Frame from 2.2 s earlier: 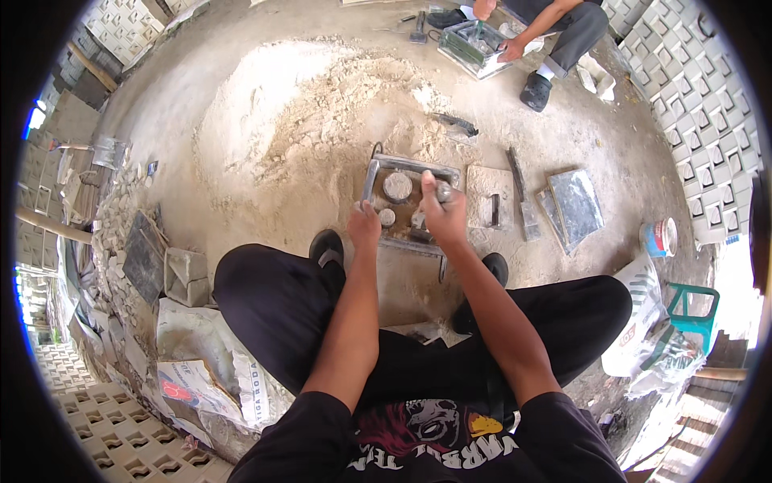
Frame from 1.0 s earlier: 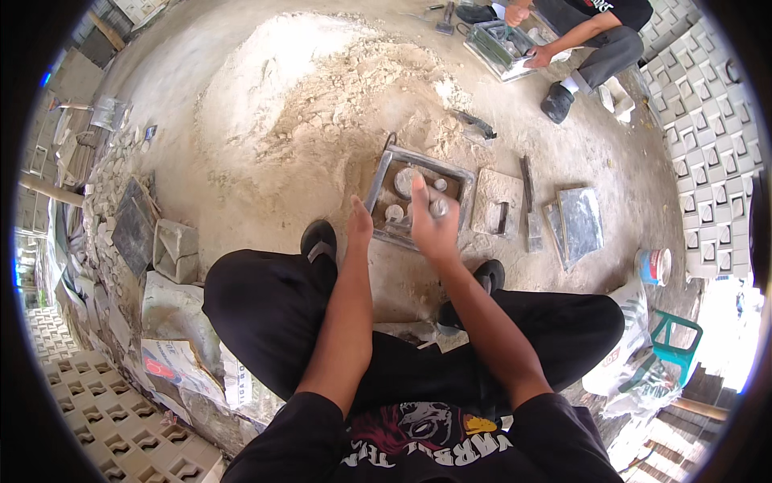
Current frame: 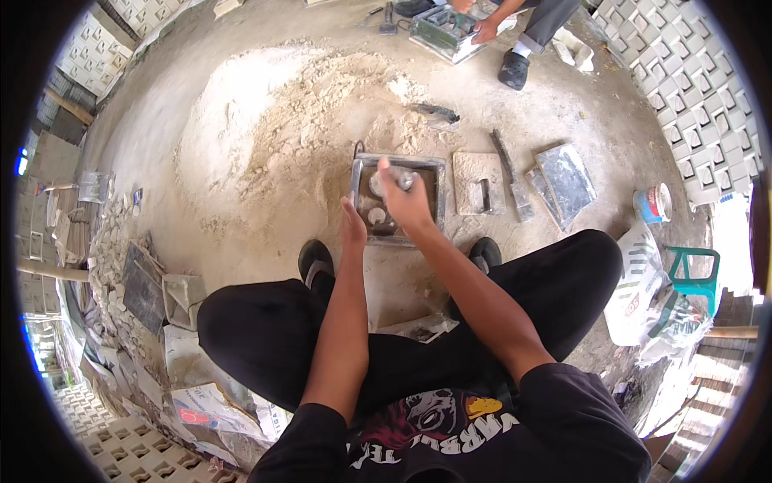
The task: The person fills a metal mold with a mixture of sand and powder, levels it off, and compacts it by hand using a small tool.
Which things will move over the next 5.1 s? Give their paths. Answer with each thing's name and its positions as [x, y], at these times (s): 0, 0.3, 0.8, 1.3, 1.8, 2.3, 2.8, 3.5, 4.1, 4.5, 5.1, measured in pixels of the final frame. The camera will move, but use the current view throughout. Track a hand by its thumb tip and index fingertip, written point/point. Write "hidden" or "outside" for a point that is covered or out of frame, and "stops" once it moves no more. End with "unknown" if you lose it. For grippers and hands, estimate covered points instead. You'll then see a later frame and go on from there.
small metal tamping tool: [404, 184] [407, 194] [433, 213] [436, 206] [455, 192] [452, 213] [442, 212] [416, 195] [378, 201] [373, 208] [361, 209]
left hand: [344, 194]/[348, 190] [333, 194]/[345, 192] [351, 196]/[347, 198] [370, 163]/[351, 151] [396, 205]/[380, 184] [393, 213]/[382, 198] [356, 208]/[345, 203] [351, 213]/[349, 208] [349, 221]/[348, 213] stops
right hand: [382, 165]/[386, 193] [386, 175]/[393, 205] [413, 182]/[416, 212] [418, 182]/[424, 211] [435, 171]/[430, 192] [431, 188]/[433, 214] [422, 189]/[422, 215] [395, 182]/[398, 204] [357, 192]/[365, 215] [343, 196]/[355, 215] [344, 198]/[353, 217]

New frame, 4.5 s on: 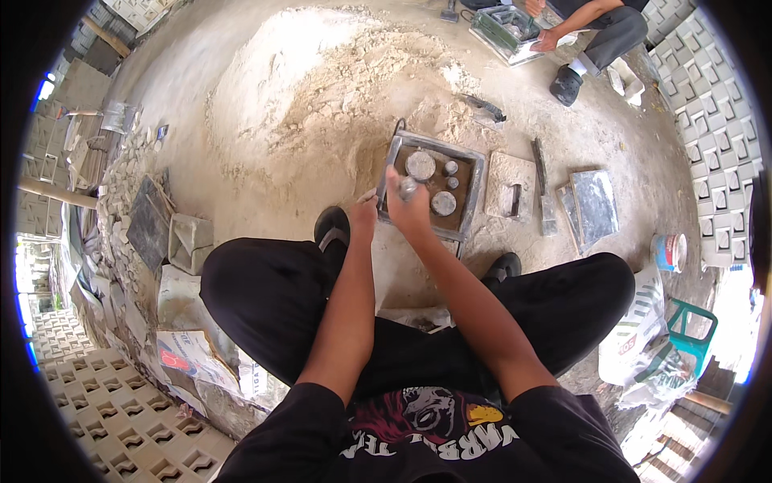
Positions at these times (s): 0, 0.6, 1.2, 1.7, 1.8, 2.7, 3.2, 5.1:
small metal tamping tool: [408, 188] [395, 187] [422, 183] [444, 199] [445, 197] [485, 199] [492, 208] [492, 192]
left hand: [376, 196]/[378, 191] [377, 198]/[381, 193] [373, 179]/[382, 186] [391, 169]/[388, 170] [397, 171]/[388, 168] [402, 168]/[383, 165] [428, 200]/[420, 177] [389, 188]/[379, 177]
right hand: [381, 170]/[388, 192] [381, 172]/[385, 194] [409, 173]/[408, 191] [425, 184]/[424, 202] [427, 184]/[426, 204] [469, 178]/[464, 201] [479, 184]/[478, 208] [478, 168]/[471, 180]

